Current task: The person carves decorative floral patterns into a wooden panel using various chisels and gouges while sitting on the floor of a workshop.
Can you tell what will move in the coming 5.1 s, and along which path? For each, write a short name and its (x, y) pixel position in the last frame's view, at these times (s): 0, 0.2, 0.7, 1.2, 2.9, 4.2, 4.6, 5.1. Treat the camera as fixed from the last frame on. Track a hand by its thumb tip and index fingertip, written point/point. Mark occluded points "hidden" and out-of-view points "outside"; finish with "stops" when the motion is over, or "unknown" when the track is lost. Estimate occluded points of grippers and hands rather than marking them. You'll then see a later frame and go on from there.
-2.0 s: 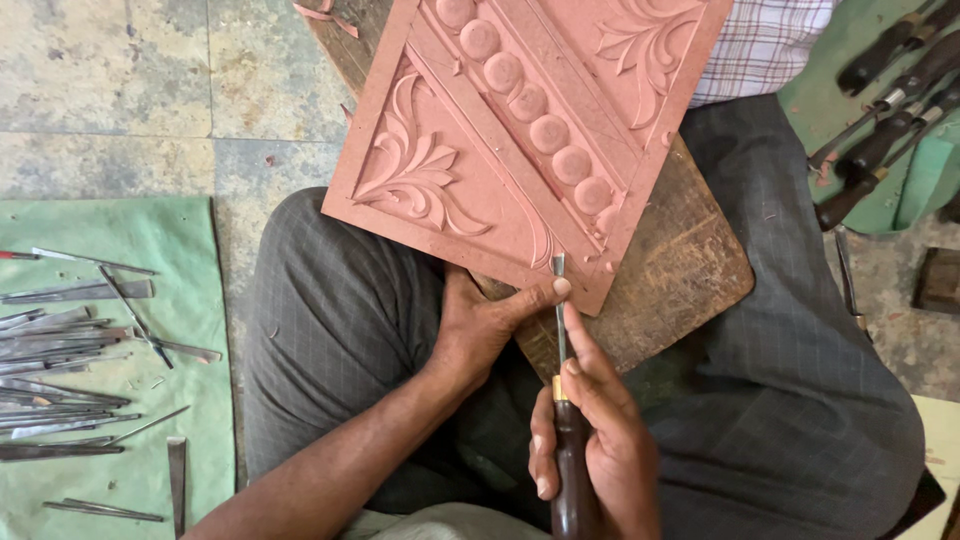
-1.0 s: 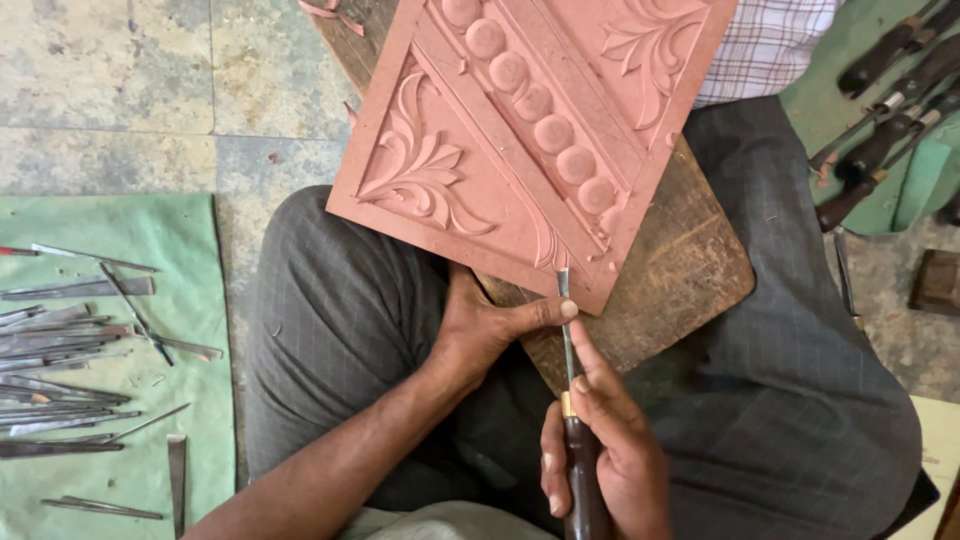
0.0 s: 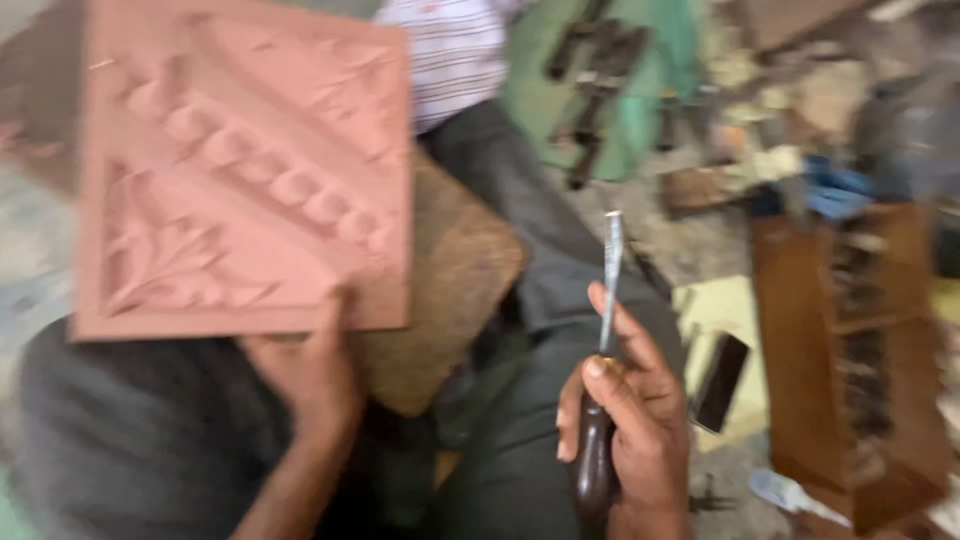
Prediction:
pink carved wooden panel: (245, 168) (290, 156) (390, 227) (390, 227) (390, 227) (354, 115) (388, 112) (355, 139)
flat chisel with dark handle and brass ferrule: (600, 375) (790, 373) (799, 398) (771, 408) hidden (793, 381) hidden hidden
dark-handled gouge with slim dark shaft: (642, 262) (642, 262) (642, 262) (642, 262) hidden (699, 193) (727, 323) (498, 367)
left hand: (339, 294)/(256, 276) (351, 295)/(279, 273) (518, 302)/(508, 187) (519, 304)/(528, 197) (378, 314)/(355, 298) (484, 325)/(415, 249) (444, 305)/(344, 266) (435, 280)/(338, 242)
right hand: (596, 361)/(594, 294) (760, 374)/(763, 333) (766, 401)/(780, 389) (759, 403)/(762, 406) (703, 222)/(715, 204) (690, 202)/(696, 194) (661, 245)/(668, 217) (476, 353)/(459, 303)

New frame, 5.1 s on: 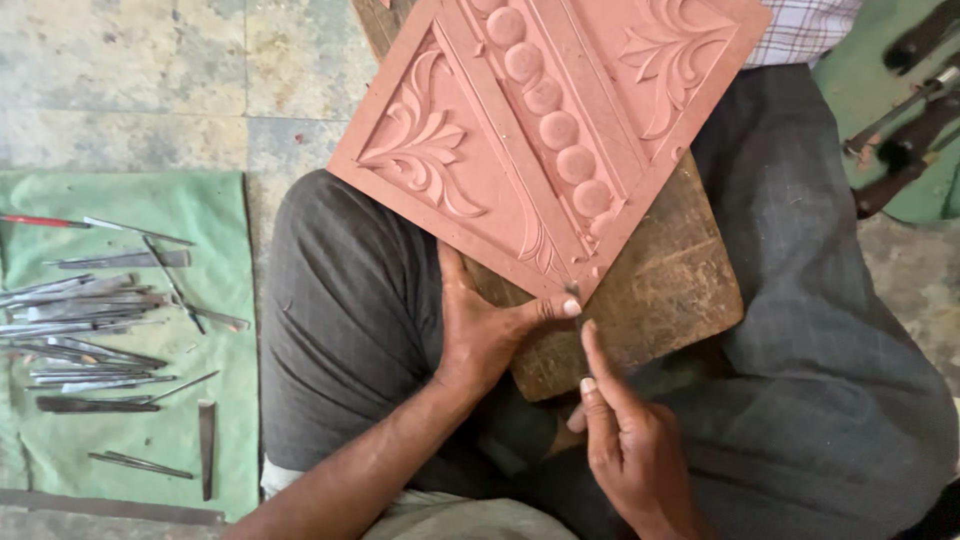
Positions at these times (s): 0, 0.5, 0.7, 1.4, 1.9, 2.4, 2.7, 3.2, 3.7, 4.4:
dark-handled gouge with slim dark shaft: (603, 413) (592, 398) (592, 398) (593, 399) (589, 396) (595, 398) (594, 397) (580, 384) (591, 395) (589, 390)
left hand: (575, 302)/(483, 209) (573, 297)/(482, 209) (573, 295)/(484, 209) (570, 298)/(481, 209) (569, 296)/(482, 209) (572, 297)/(483, 206) (569, 295)/(483, 209) (563, 284)/(486, 213) (570, 299)/(478, 206) (565, 293)/(484, 211)
right hand: (585, 387)/(588, 325) (578, 382)/(580, 320) (576, 379)/(577, 317) (576, 384)/(577, 320) (574, 378)/(574, 313) (578, 386)/(573, 317) (577, 380)/(571, 313) (567, 364)/(567, 301) (576, 386)/(567, 313) (572, 377)/(568, 312)

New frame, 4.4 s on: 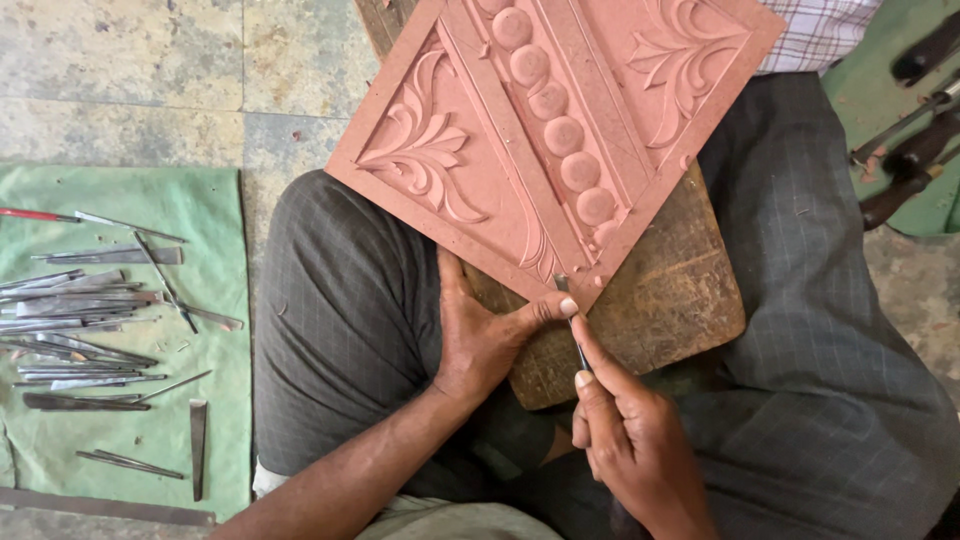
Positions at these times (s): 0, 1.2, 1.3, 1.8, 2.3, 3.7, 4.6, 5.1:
pink carved wooden panel: (552, 98) (553, 98) (553, 98) (554, 97) (556, 97) (564, 101) (572, 96) (568, 94)
right hand: (578, 385)/(573, 319) (576, 379)/(568, 310) (575, 376)/(567, 309) (575, 366)/(566, 306) (592, 365)/(590, 302) (574, 372)/(578, 305) (582, 378)/(585, 319) (569, 366)/(579, 304)

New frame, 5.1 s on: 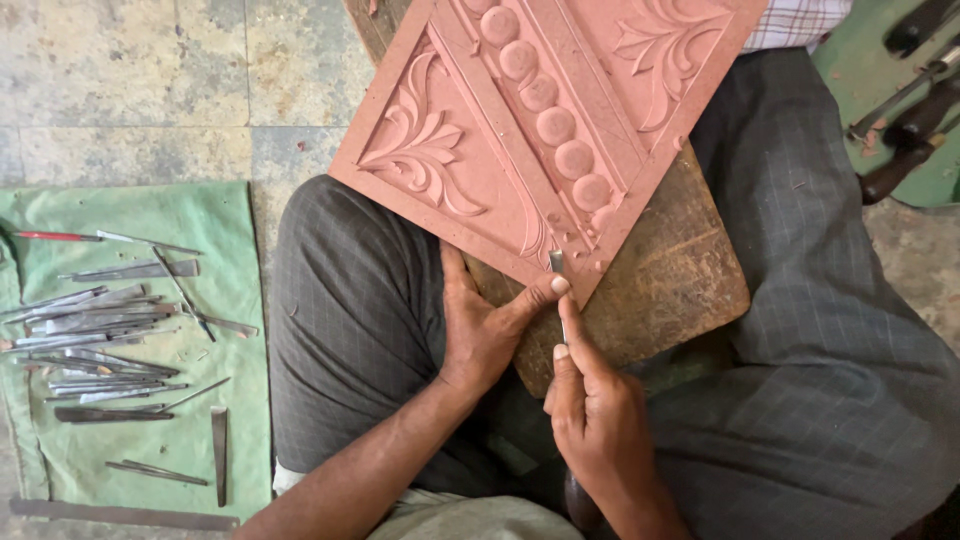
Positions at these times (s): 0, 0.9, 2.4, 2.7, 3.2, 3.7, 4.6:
dark-handled gouge with slim dark shaft: (571, 384) (579, 392) (569, 381) (568, 380) (575, 381) (612, 385) (595, 397)
left hand: (561, 284)/(487, 214) (561, 288)/(483, 212) (552, 278)/(488, 220) (553, 277)/(488, 218) (553, 278)/(484, 217) (572, 306)/(473, 210) (570, 300)/(480, 214)
right hand: (558, 356)/(566, 295) (563, 367)/(564, 303) (554, 354)/(555, 292) (554, 351)/(555, 291) (561, 349)/(557, 291) (596, 367)/(599, 303) (576, 375)/(572, 312)

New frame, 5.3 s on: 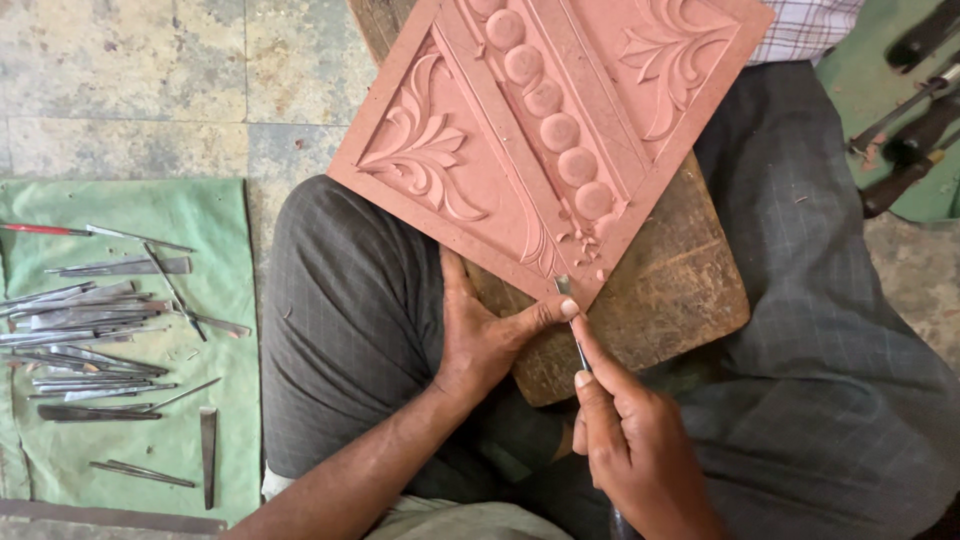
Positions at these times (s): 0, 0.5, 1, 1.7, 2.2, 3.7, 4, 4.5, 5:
dark-handled gouge with slim dark shaft: (595, 403) (582, 398) (576, 386) (582, 392) (585, 397) (604, 415) (607, 412) (606, 402) (605, 401)
left hand: (571, 305)/(480, 216) (562, 296)/(486, 218) (557, 286)/(483, 217) (561, 288)/(487, 220) (563, 294)/(486, 216) (571, 311)/(473, 213) (574, 311)/(474, 215) (570, 302)/(480, 217) (571, 302)/(484, 219)
right hand: (578, 385)/(572, 315) (565, 369)/(565, 303) (562, 356)/(560, 294) (565, 358)/(564, 297) (569, 366)/(567, 303) (582, 388)/(573, 319) (587, 386)/(576, 317) (583, 376)/(572, 312) (584, 378)/(573, 312)

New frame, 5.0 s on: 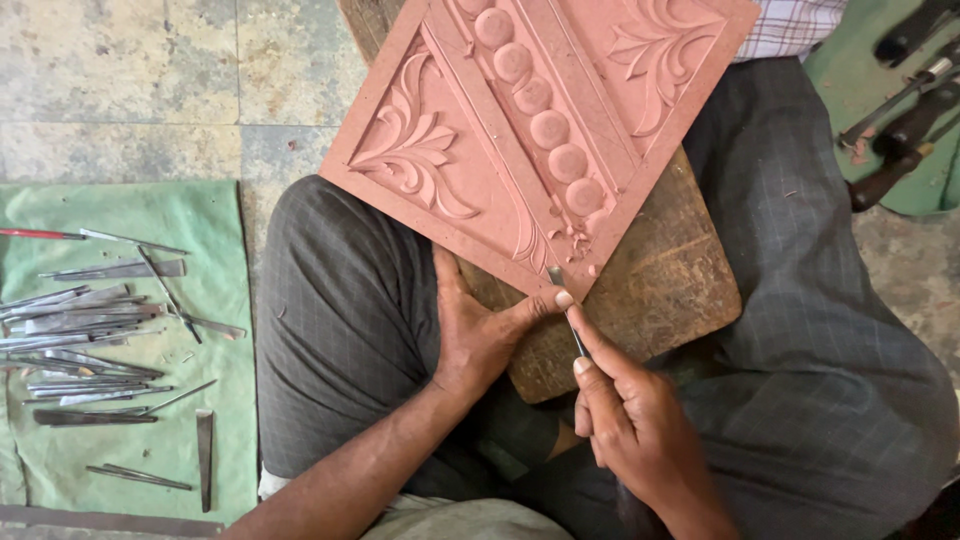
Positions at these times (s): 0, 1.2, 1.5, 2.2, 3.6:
pink carved wooden panel: (537, 93) (537, 94) (535, 91) (532, 95) (510, 102)
dark-handled gouge with slim dark shaft: (598, 393) (605, 399) (592, 385) (596, 397) (606, 369)
left hand: (564, 294)/(477, 213) (566, 298)/(473, 211) (555, 289)/(474, 215) (559, 297)/(468, 213) (542, 303)/(449, 218)
right hand: (578, 371)/(566, 305) (582, 375)/(569, 310) (569, 356)/(562, 293) (574, 373)/(563, 303) (594, 347)/(612, 285)

